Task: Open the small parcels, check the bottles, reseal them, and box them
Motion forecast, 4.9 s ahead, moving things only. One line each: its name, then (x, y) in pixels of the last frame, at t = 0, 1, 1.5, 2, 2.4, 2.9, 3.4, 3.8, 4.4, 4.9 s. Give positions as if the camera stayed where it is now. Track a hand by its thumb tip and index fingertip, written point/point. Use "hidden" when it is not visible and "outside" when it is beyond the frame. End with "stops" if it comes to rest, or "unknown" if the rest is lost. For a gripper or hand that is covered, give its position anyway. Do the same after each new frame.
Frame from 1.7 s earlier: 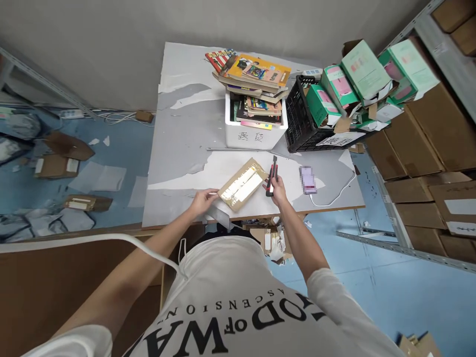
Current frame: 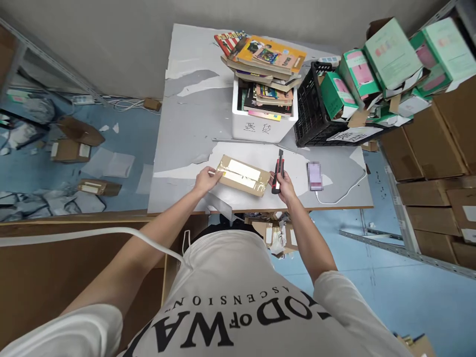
red and black utility knife: (278, 172) (278, 195) (278, 197) (295, 192) (280, 190) (278, 196) (274, 207) stops
left hand: (222, 173)/(216, 173) (238, 196)/(237, 169) (238, 192)/(237, 167) (238, 184)/(237, 167) (235, 194)/(241, 188) (233, 191)/(241, 186) (232, 193)/(241, 187) (220, 191)/(224, 164) (217, 185)/(224, 167) (239, 187)/(236, 183)
right hand: (278, 173)/(278, 171) (275, 199)/(278, 186) (282, 206)/(279, 195) (294, 201)/(296, 191) (278, 199)/(280, 190) (246, 181)/(246, 165) (251, 157)/(255, 156) (239, 189)/(237, 174) (249, 200)/(241, 190) (254, 183)/(253, 178)

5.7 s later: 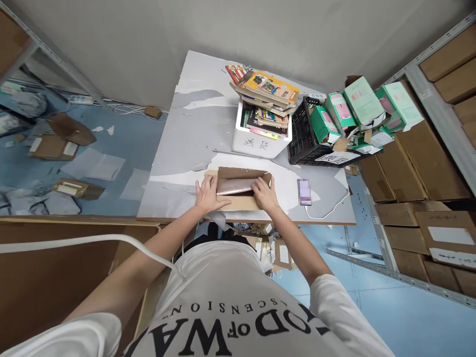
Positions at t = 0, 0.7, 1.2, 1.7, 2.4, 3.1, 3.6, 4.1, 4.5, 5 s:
small cardboard parcel box: (238, 189) (241, 190) (235, 190) (220, 189) stops
book with fruit cover: hidden (243, 178) (246, 189) (224, 169) (226, 172) (256, 174) (249, 169) (261, 200) (248, 184) (257, 188)
white foam wrapping sheet: (236, 185) (243, 177) (244, 189) (220, 166) (227, 169) (170, 175) (170, 182) stops
left hand: (230, 202)/(219, 177) (225, 193)/(212, 172) (204, 166)/(232, 178) (220, 179)/(226, 166) (213, 169)/(212, 163) (170, 185)/(154, 183) (229, 200)/(229, 191) (230, 211)/(234, 207) (226, 206)/(234, 198) (229, 212)/(229, 202)
right hand: (256, 193)/(253, 184) (269, 179)/(263, 179) (279, 187)/(275, 189) (236, 198)/(228, 188) (247, 197)/(247, 190) (266, 200)/(269, 193) (258, 200)/(261, 193) (280, 172)/(280, 154) (280, 159)/(275, 158) (275, 157)/(270, 157)

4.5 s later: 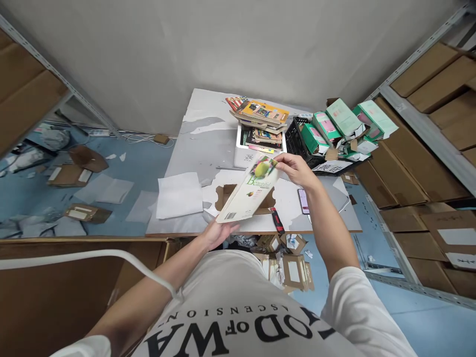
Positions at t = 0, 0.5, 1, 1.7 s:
book with fruit cover: (249, 189) (258, 193) (258, 201) (251, 190)
left hand: (231, 211)/(238, 205) (234, 217)/(233, 210) (229, 215)/(224, 207) (237, 223)/(239, 216)
right hand: (274, 165)/(270, 165) (270, 166)/(267, 166) (277, 169)/(268, 162) (254, 158)/(255, 164)

